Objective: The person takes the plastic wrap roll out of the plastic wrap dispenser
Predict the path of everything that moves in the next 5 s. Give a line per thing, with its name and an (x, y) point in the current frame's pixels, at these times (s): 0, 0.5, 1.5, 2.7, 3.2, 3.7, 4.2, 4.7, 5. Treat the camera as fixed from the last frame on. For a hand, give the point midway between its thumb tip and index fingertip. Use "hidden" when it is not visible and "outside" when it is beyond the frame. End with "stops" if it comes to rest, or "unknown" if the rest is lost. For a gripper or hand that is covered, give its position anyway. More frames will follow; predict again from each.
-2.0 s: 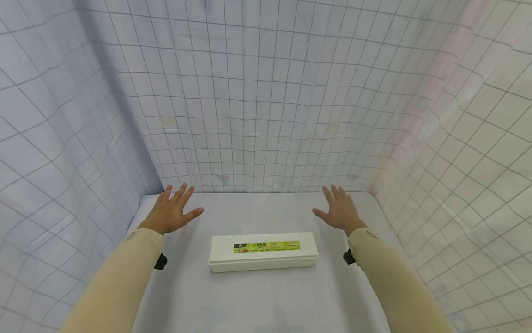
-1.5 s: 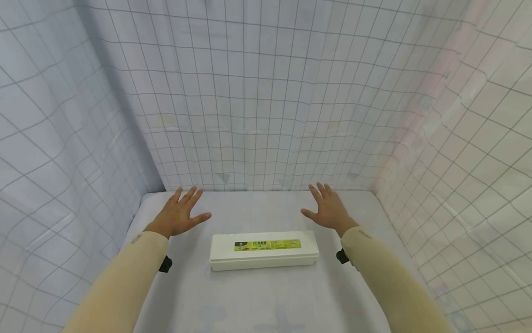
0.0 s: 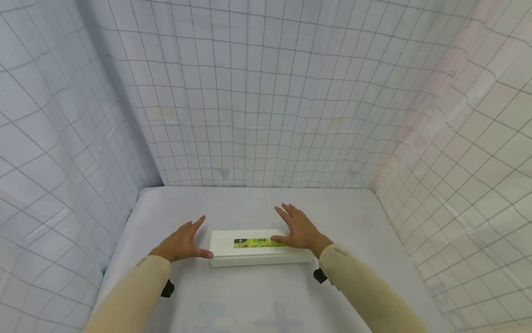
left hand: (201, 236) (204, 247) (214, 251) unknown

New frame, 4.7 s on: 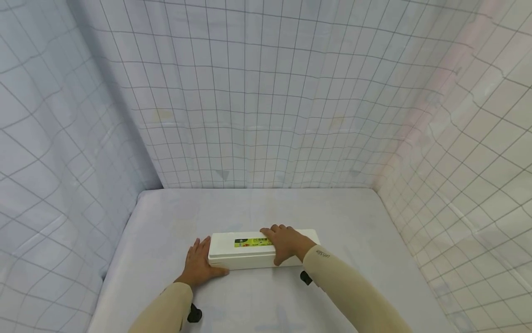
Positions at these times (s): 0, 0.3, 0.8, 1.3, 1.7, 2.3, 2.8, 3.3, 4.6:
white dispenser lid with green label: (264, 242) (264, 242) (265, 241) (262, 235) (264, 232) (272, 230) (278, 227) (287, 223) (311, 218)
right hand: (259, 246) (260, 245) (258, 243) (255, 238) (256, 235) (264, 232) (270, 229) (278, 226) (302, 221)

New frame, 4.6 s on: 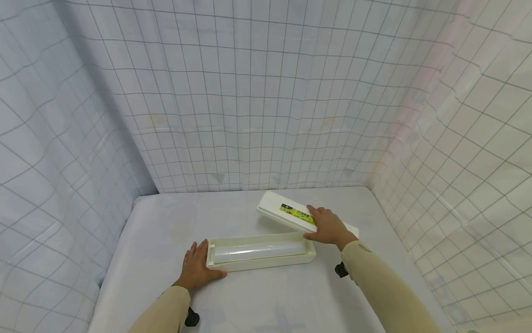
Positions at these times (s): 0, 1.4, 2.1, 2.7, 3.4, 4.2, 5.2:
white dispenser lid with green label: (306, 217) (343, 220) (360, 228) (370, 239) (375, 250) stops
right hand: (297, 221) (334, 223) (352, 232) (360, 242) (364, 254) (363, 256) (336, 222)

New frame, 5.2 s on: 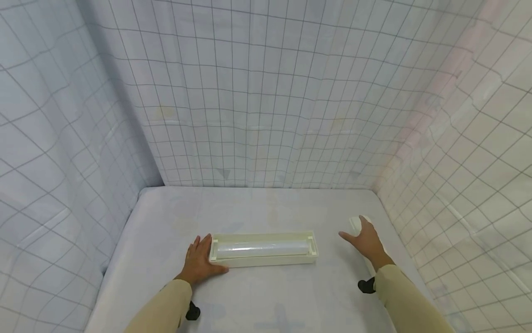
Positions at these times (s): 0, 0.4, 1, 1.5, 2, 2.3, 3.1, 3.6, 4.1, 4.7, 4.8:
right hand: (341, 224) (319, 218) (296, 228) (284, 236) (279, 241) (278, 241) (272, 246) (269, 246) stops

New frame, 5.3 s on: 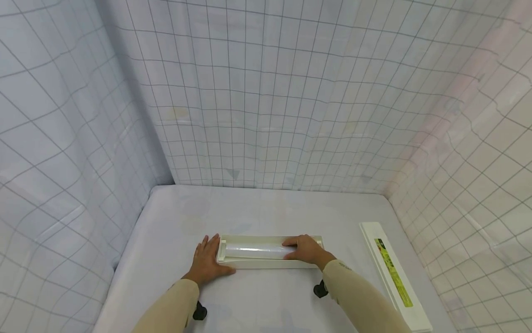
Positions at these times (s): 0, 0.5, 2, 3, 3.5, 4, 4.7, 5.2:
plastic wrap roll: (270, 251) (270, 250) (274, 245) (286, 231) (297, 224) (312, 217) (326, 220) (335, 223)
right hand: (274, 251) (274, 251) (280, 245) (292, 233) (302, 227) (313, 223) (327, 225) (335, 231)

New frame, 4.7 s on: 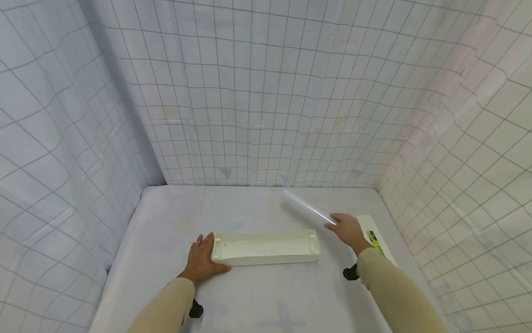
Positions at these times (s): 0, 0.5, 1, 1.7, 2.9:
plastic wrap roll: (319, 215) (327, 218) (332, 221) stops
right hand: (320, 220) (328, 225) (333, 230) (334, 235) (332, 235)

